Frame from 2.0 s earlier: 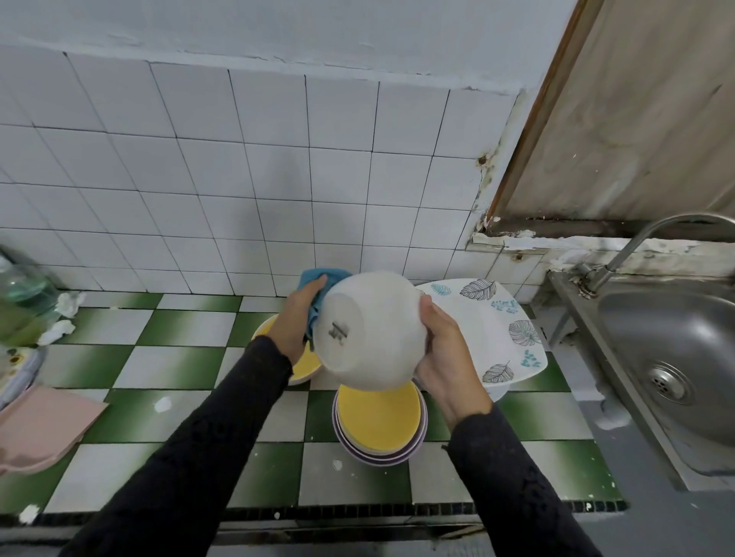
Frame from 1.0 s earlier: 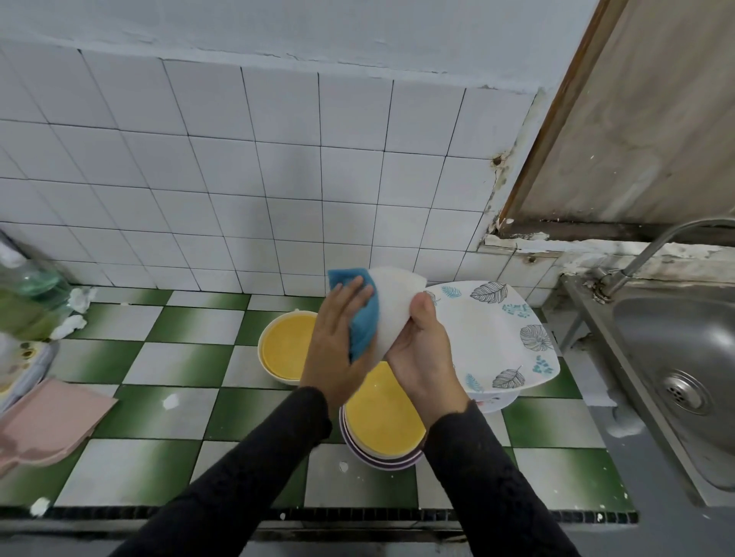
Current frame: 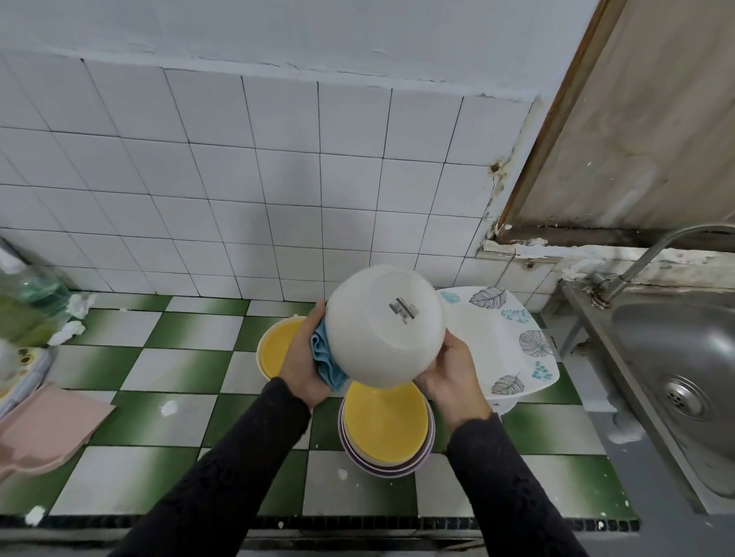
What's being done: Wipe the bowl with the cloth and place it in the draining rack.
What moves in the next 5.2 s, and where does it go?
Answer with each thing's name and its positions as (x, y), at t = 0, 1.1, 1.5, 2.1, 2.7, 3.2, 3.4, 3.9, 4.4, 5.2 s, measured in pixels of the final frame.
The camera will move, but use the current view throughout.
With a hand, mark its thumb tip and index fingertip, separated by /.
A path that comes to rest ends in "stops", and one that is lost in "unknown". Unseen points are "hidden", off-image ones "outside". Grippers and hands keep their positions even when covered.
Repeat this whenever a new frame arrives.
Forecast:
large white bowl: (385, 325) (374, 335) (369, 324) (368, 345) (375, 345) (391, 349) (413, 353) (605, 417) outside outside
blue cloth: (326, 354) (378, 346) (397, 329) (365, 342) (391, 373) (336, 327) (346, 316) (497, 353) outside outside
left hand: (326, 306)/(354, 301) (393, 365)/(383, 335) (392, 303)/(409, 307) (376, 367)/(379, 327) (400, 357)/(408, 355) (349, 323)/(347, 311) (358, 326)/(353, 307) (507, 364)/(507, 343) outside outside
right hand: (424, 323)/(409, 313) (427, 330)/(370, 340) (425, 318)/(372, 325) (414, 334)/(361, 346) (421, 334)/(376, 346) (417, 339)/(399, 335) (419, 341)/(422, 330) (613, 412)/(628, 399) outside outside

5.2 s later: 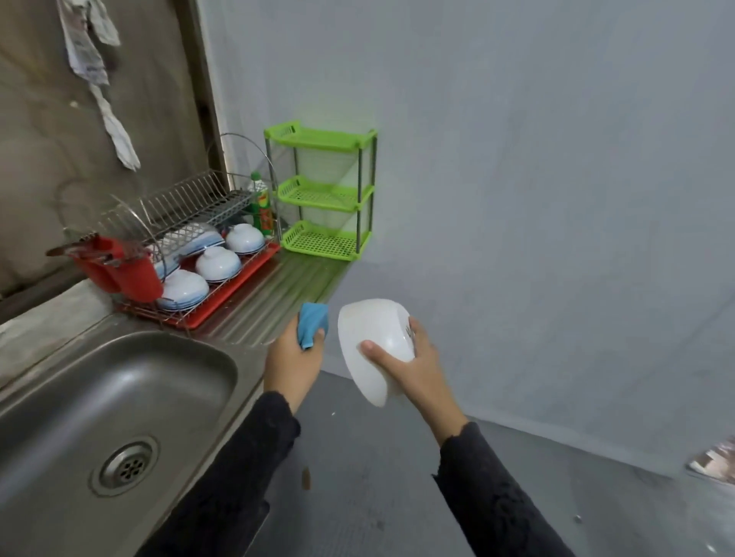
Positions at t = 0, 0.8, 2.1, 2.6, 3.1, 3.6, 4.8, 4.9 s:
large white bowl: (374, 345) (330, 247) (329, 231) (329, 231) hidden hidden hidden hidden
blue cloth: (311, 323) (296, 243) (276, 252) (210, 317) outside outside hidden hidden
left hand: (318, 332)/(316, 319) (303, 250)/(295, 236) (281, 262)/(266, 245) (220, 323)/(195, 314) outside outside unknown
right hand: (364, 344)/(407, 313) (327, 235)/(346, 226) (298, 249)/(302, 234) (235, 303)/(225, 295) (93, 493)/(61, 468) outside unknown

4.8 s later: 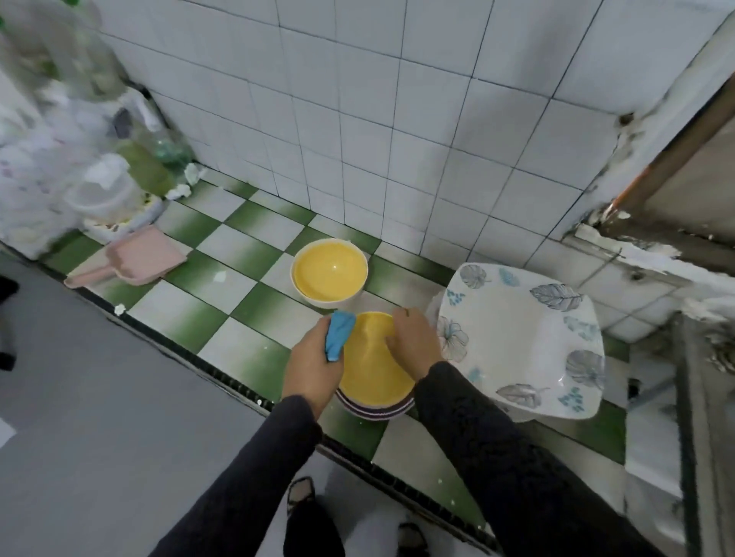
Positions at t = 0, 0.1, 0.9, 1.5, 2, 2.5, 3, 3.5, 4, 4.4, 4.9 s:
blue cloth: (339, 333) (333, 322) (339, 309) (341, 292) (402, 352) (416, 322) (440, 306) (443, 361) (397, 295) (413, 295) (417, 346)
yellow bowl: (374, 361) (371, 359) (381, 339) (411, 322) (404, 321) (432, 322) (414, 308) (431, 317) (432, 324) (412, 327) (424, 325)
left hand: (339, 342)/(346, 326) (341, 328)/(343, 320) (340, 314)/(344, 294) (343, 301)/(338, 276) (414, 374)/(424, 359) (417, 357)/(433, 316) (462, 340)/(458, 287) (464, 347)/(475, 365) (379, 279)/(394, 277) (419, 321)/(428, 274) (427, 356)/(424, 362)
right hand: (393, 327)/(396, 322) (398, 321)/(397, 315) (417, 339)/(424, 310) (443, 335)/(455, 321) (436, 324)/(424, 329) (483, 334)/(429, 317) (463, 326)/(434, 310) (482, 338)/(440, 324) (475, 332)/(423, 307) (455, 333)/(407, 315) (456, 339)/(429, 317)

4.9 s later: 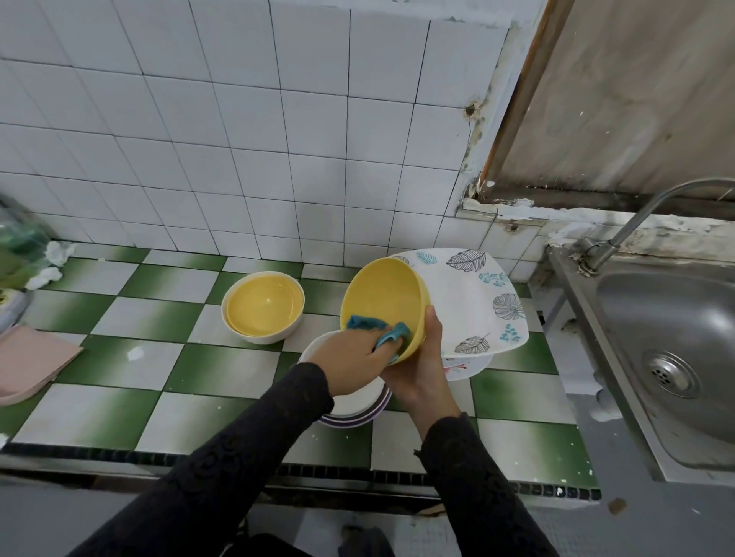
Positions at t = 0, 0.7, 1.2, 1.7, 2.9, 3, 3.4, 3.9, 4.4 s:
blue cloth: (382, 333) (357, 280) (381, 338) (415, 346) (333, 314) (331, 316) (379, 297) (386, 289) (381, 285)
yellow bowl: (385, 309) (377, 314) (390, 322) (401, 314) (395, 299) (393, 293) (406, 290) (397, 325) (390, 325)
left hand: (395, 336)/(392, 346) (357, 284)/(352, 255) (384, 352)/(396, 326) (419, 348)/(429, 348) (351, 292)/(359, 285) (336, 287)/(344, 286) (390, 312)/(396, 275) (390, 309)/(402, 264) (387, 301)/(395, 266)
right hand: (418, 306)/(382, 306) (411, 307)/(361, 311) (431, 319)/(378, 324) (445, 309)/(398, 316) (436, 314)/(410, 308) (439, 311)/(426, 293) (413, 297)/(405, 281) (400, 306)/(388, 288) (402, 296)/(387, 285)

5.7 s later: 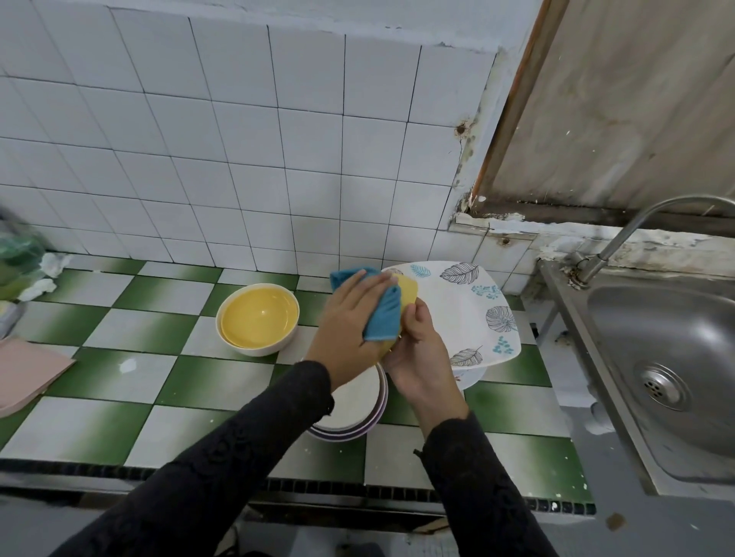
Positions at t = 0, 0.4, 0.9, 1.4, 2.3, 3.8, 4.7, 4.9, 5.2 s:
blue cloth: (374, 303) (360, 291) (328, 323) (333, 295) (411, 340) (639, 372) outside outside outside
yellow bowl: (396, 308) (387, 318) (392, 306) (385, 315) (400, 316) outside outside outside outside
left hand: (389, 324)/(389, 277) (366, 303)/(364, 264) (323, 293)/(348, 316) (368, 291)/(367, 281) (409, 350)/(420, 327) (624, 383)/(650, 355) outside outside outside
right hand: (404, 306)/(393, 294) (415, 304)/(402, 292) (440, 316)/(429, 296) (425, 302)/(411, 297) (451, 319)/(392, 319) outside outside outside outside

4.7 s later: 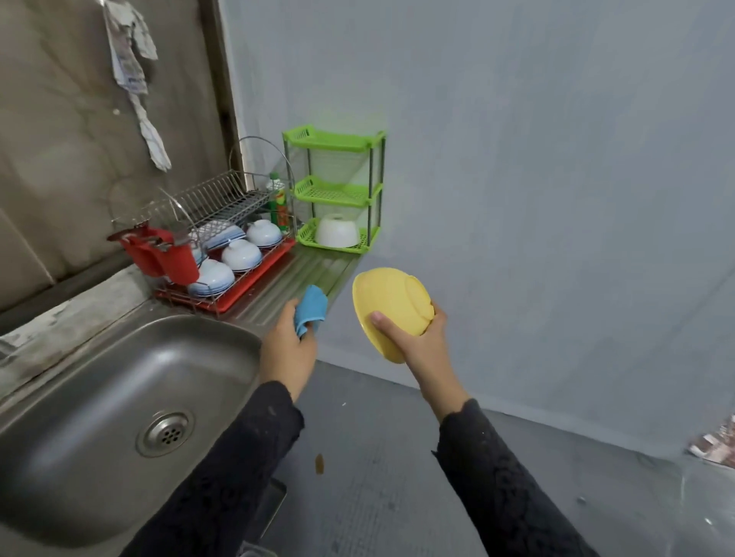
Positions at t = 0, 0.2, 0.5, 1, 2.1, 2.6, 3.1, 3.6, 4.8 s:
blue cloth: (310, 309) (317, 274) (307, 220) (298, 203) (297, 199) (276, 215) (227, 283) (107, 479) hidden
yellow bowl: (392, 310) (383, 287) (359, 227) (330, 199) (334, 188) (339, 192) (339, 192) hidden hidden
left hand: (305, 325)/(307, 303) (314, 289)/(314, 267) (308, 232)/(305, 218) (299, 212)/(296, 201) (297, 212)/(288, 194) (280, 226)/(268, 209) (233, 298)/(220, 277) (131, 501)/(83, 481) unknown
right hand: (373, 315)/(423, 296) (367, 283)/(409, 273) (343, 215)/(376, 212) (319, 189)/(349, 188) (320, 182)/(344, 171) (300, 201)/(298, 192) (248, 271)/(235, 263) (155, 422)/(124, 401) outside

